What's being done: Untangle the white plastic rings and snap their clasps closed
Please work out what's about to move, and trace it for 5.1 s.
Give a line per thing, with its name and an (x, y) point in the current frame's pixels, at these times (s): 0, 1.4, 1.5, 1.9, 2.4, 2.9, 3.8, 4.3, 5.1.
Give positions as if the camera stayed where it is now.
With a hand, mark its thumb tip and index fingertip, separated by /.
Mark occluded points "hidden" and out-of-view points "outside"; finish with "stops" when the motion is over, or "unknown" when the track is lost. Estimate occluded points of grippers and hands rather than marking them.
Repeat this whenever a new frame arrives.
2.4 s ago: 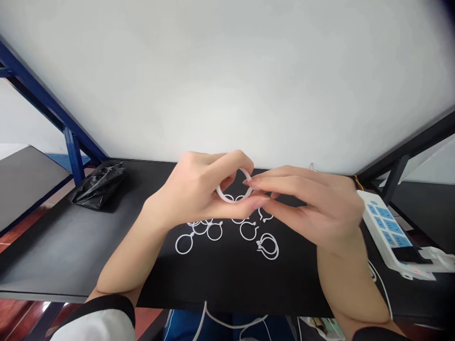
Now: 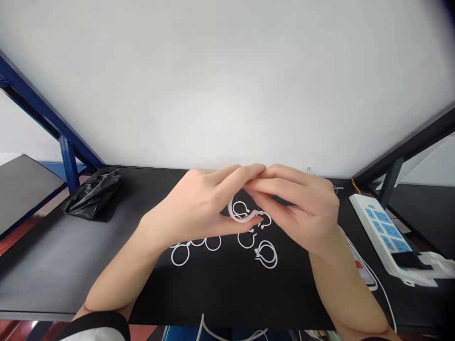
white plastic clasp ring: (243, 203) (232, 198) (232, 198) (232, 201) (234, 198) (235, 196) (234, 201) stops
left hand: (255, 211)/(263, 174) (257, 215)/(236, 197) (258, 216)/(235, 198) (262, 222)/(233, 204) (257, 208)/(240, 199) (256, 208)/(241, 196) (267, 215)/(241, 206) (266, 214)/(244, 202) (270, 225)/(242, 202)
right hand: (256, 188)/(240, 195) (273, 180)/(277, 203) (276, 182)/(287, 211) (276, 192)/(259, 203) (260, 217)/(252, 214) (254, 206)/(255, 204) (256, 212)/(259, 216) (264, 210)/(255, 216) (263, 207)/(257, 216)

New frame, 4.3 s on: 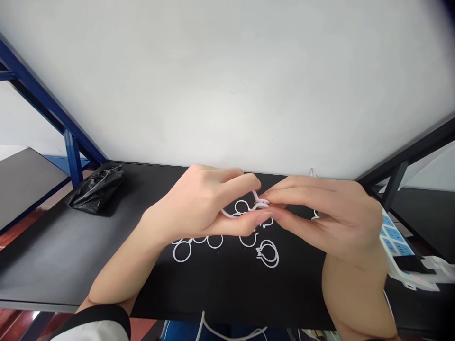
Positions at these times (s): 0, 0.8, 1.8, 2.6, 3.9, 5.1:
left hand: (272, 212)/(249, 200) (276, 223)/(247, 200) (266, 206)/(250, 200) (265, 211)/(248, 202) (260, 206)/(250, 207) (261, 206)/(249, 208)
right hand: (270, 207)/(261, 213) (269, 205)/(263, 213) (274, 204)/(267, 212) (274, 207)/(268, 215) (282, 212)/(270, 219) (284, 210)/(273, 224)

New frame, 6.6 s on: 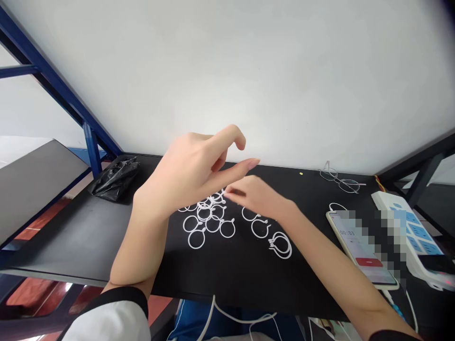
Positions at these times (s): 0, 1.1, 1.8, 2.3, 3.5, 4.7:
white plastic clasp ring: hidden (254, 190) (290, 194) (279, 189) (276, 187) (273, 189)
left hand: (253, 162)/(241, 155) (267, 175)/(256, 175) (300, 206)/(308, 161) (283, 190)/(300, 170) (294, 197)/(284, 177) (288, 195)/(279, 184)
right hand: (229, 193)/(234, 200) (258, 187)/(258, 190) (299, 175)/(296, 184) (308, 175)/(302, 180) (309, 185)/(297, 191) (305, 187)/(302, 196)

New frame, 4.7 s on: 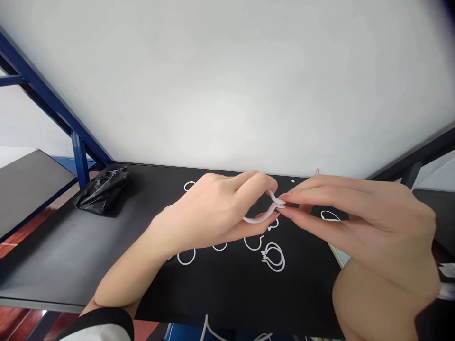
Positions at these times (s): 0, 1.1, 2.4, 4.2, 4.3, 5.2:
left hand: (274, 210)/(265, 199) (270, 214)/(268, 202) (270, 217)/(268, 204) (266, 212)/(266, 208) stops
right hand: (290, 201)/(287, 212) (290, 207)/(284, 218) (295, 238)/(276, 221) (286, 228)/(283, 233) (283, 223)/(283, 231) (284, 223)/(284, 229)

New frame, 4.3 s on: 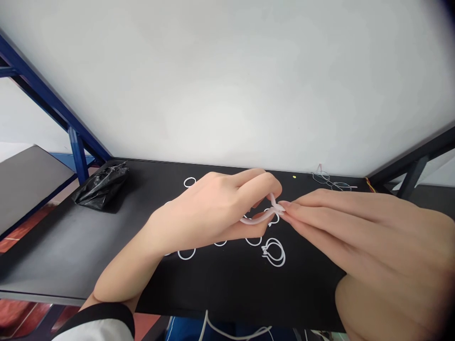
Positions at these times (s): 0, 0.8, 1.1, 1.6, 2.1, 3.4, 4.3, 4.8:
left hand: (265, 209)/(266, 205) (266, 207)/(265, 205) (268, 206)/(265, 205) (267, 203)/(262, 206) (263, 208)/(263, 205) (271, 214)/(267, 201) (275, 221)/(261, 199) (274, 218)/(261, 199)
right hand: (284, 221)/(283, 229) (285, 221)/(284, 227) (287, 228)/(284, 237) (285, 220)/(277, 228) (295, 210)/(282, 230) (299, 209)/(283, 219) (305, 211)/(275, 219) (296, 209)/(272, 213)

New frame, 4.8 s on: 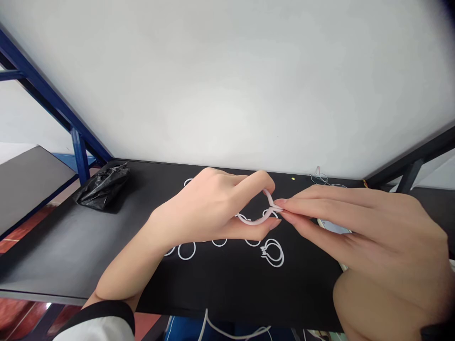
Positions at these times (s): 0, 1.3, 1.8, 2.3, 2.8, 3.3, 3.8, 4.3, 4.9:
white plastic clasp ring: (254, 206) (254, 206) (252, 202) (216, 202) hidden hidden hidden hidden hidden
white plastic clasp ring: hidden hidden hidden (242, 222) (241, 222) (240, 221) (239, 221) (249, 192) (269, 201)
left hand: (274, 217)/(262, 198) (273, 214)/(262, 199) (275, 219)/(261, 198) (244, 172)/(237, 158) (244, 178)/(241, 188) (245, 179)/(240, 190) (246, 180)/(239, 190) (268, 208)/(252, 173) (289, 239)/(281, 178)
right hand: (295, 207)/(272, 211) (299, 211)/(274, 215) (283, 206)/(274, 210) (231, 205)/(233, 212) (203, 226)/(213, 232) (206, 218)/(210, 224) (243, 215)/(247, 216) (253, 186)/(257, 195) (286, 197)/(279, 198)

